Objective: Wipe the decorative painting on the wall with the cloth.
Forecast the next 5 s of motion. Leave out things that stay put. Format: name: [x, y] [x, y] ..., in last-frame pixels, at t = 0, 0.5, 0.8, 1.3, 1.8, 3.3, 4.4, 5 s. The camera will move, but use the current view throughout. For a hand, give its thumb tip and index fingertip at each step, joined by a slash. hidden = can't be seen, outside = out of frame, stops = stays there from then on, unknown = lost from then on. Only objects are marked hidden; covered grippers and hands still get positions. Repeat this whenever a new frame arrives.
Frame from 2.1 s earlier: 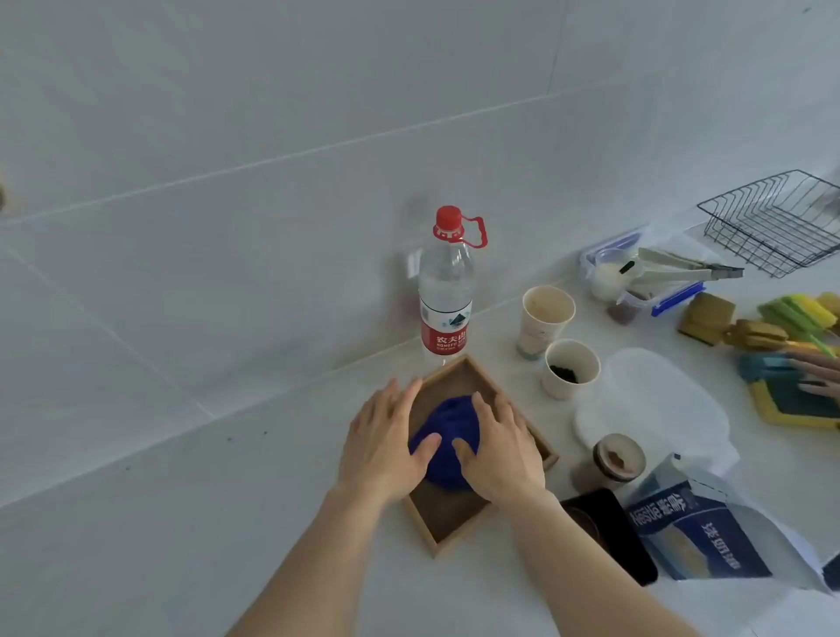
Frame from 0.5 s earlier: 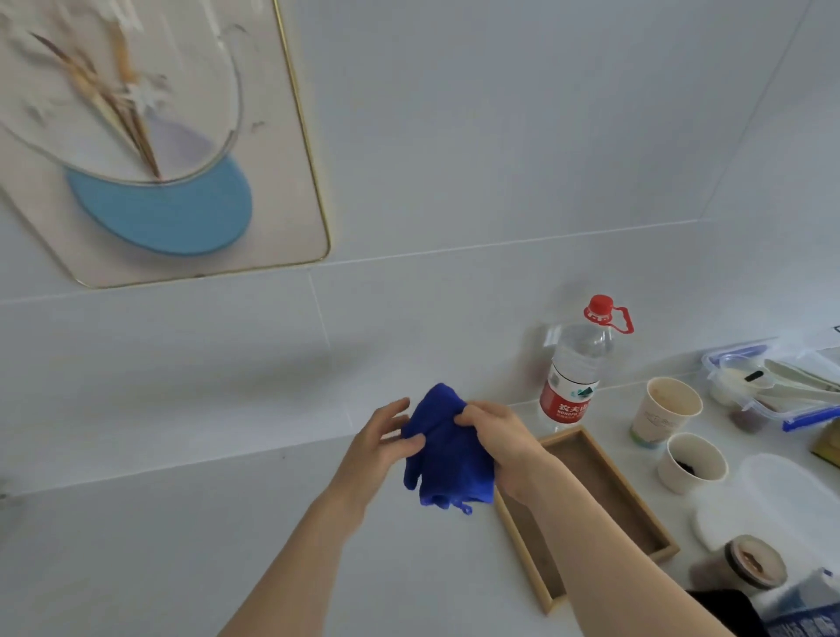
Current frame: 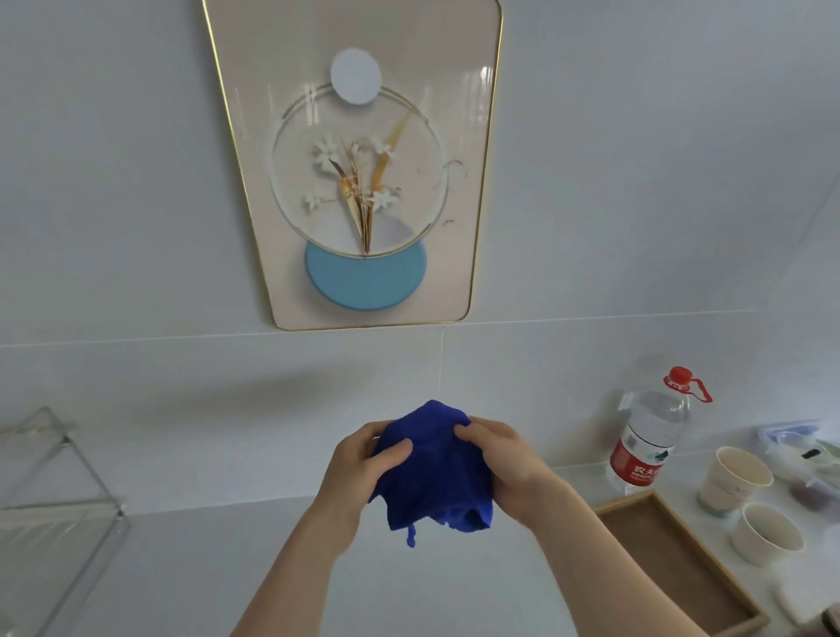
blue cloth: [434, 469] [379, 437] [389, 383] [442, 340] [485, 222] [427, 160] [388, 132] [434, 243]
left hand: [412, 448]/[410, 433] [368, 387]/[368, 363] [406, 340]/[392, 317] [458, 298]/[463, 264] [403, 235]/[355, 184] [376, 230]/[347, 184] [371, 237]/[326, 182] [381, 240]/[336, 186]
right hand: [461, 436]/[440, 442] [395, 400]/[414, 387] [422, 343]/[432, 344] [449, 282]/[424, 293] [506, 208]/[485, 219] [398, 192]/[395, 131] [355, 160]/[355, 100] [426, 286]/[396, 231]

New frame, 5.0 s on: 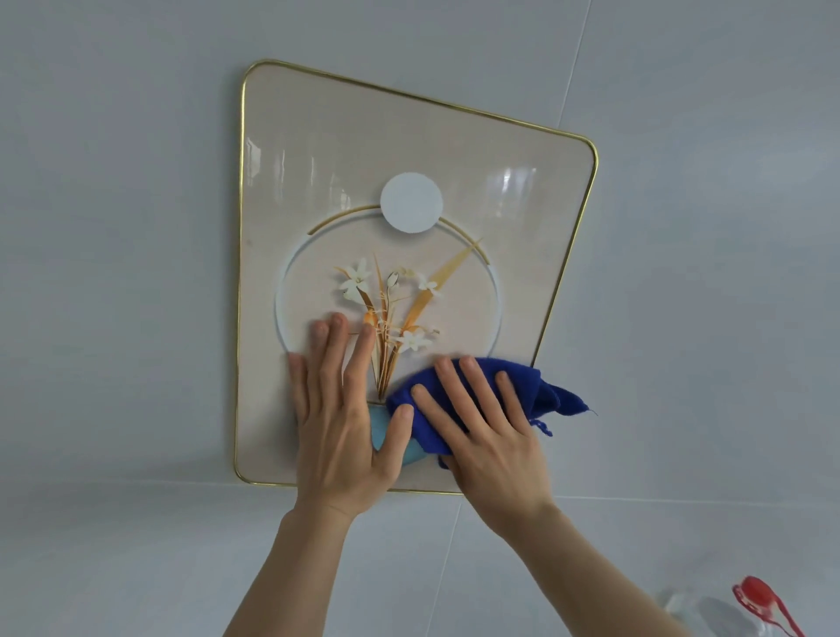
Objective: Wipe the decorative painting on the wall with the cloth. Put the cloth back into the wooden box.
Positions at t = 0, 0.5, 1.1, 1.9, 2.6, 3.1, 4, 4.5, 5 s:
blue cloth: [472, 401] [494, 402] [476, 533] outside outside outside outside outside outside
left hand: [406, 393]/[359, 318] [404, 410]/[374, 327] [421, 474]/[402, 423] [367, 616]/[379, 595] outside outside outside outside outside
right hand: [448, 442]/[425, 378] [510, 459]/[502, 382] [505, 464]/[489, 483] outside/[436, 611] outside outside outside outside outside

